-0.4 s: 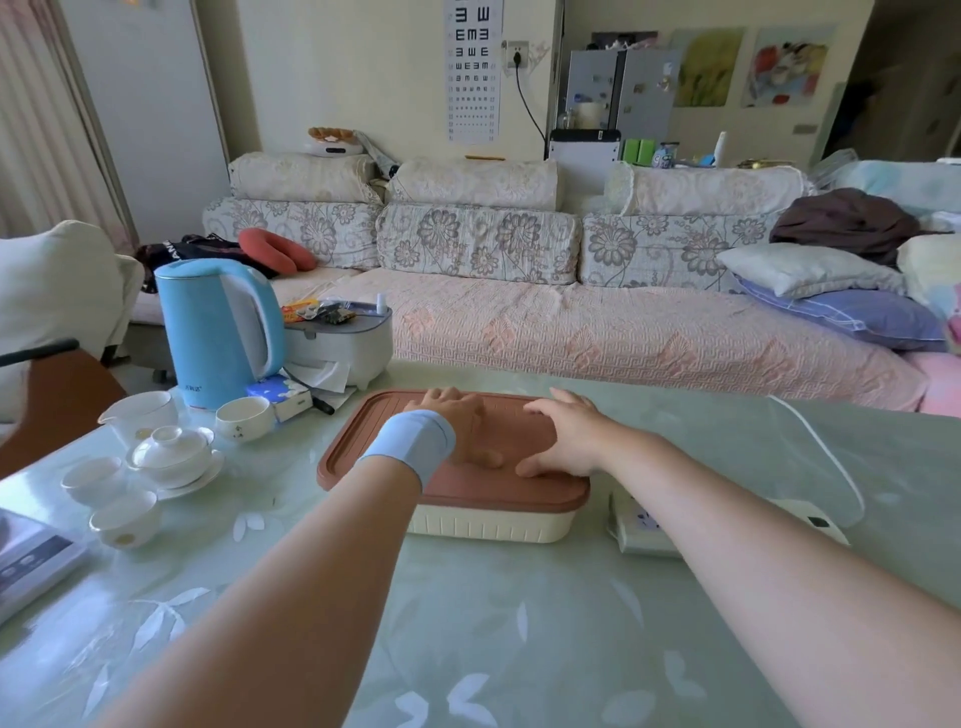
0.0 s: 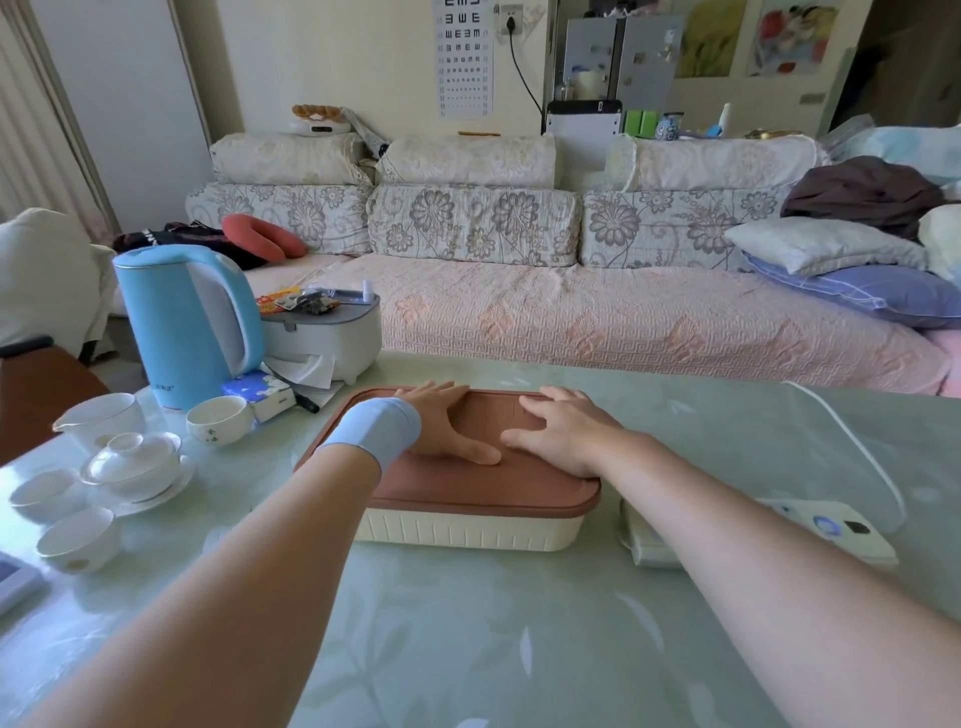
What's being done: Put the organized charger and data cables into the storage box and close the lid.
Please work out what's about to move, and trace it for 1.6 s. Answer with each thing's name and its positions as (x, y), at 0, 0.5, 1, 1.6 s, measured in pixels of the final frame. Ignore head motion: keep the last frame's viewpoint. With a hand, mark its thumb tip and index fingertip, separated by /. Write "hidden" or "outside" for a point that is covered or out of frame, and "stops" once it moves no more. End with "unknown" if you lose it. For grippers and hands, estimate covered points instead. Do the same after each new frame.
left hand: (496, 459)/(466, 385) (428, 437)/(380, 381) (387, 441)/(363, 417) (380, 467)/(349, 450)
right hand: (500, 432)/(522, 392) (420, 450)/(453, 387) (403, 449)/(448, 398) (488, 469)/(502, 435)

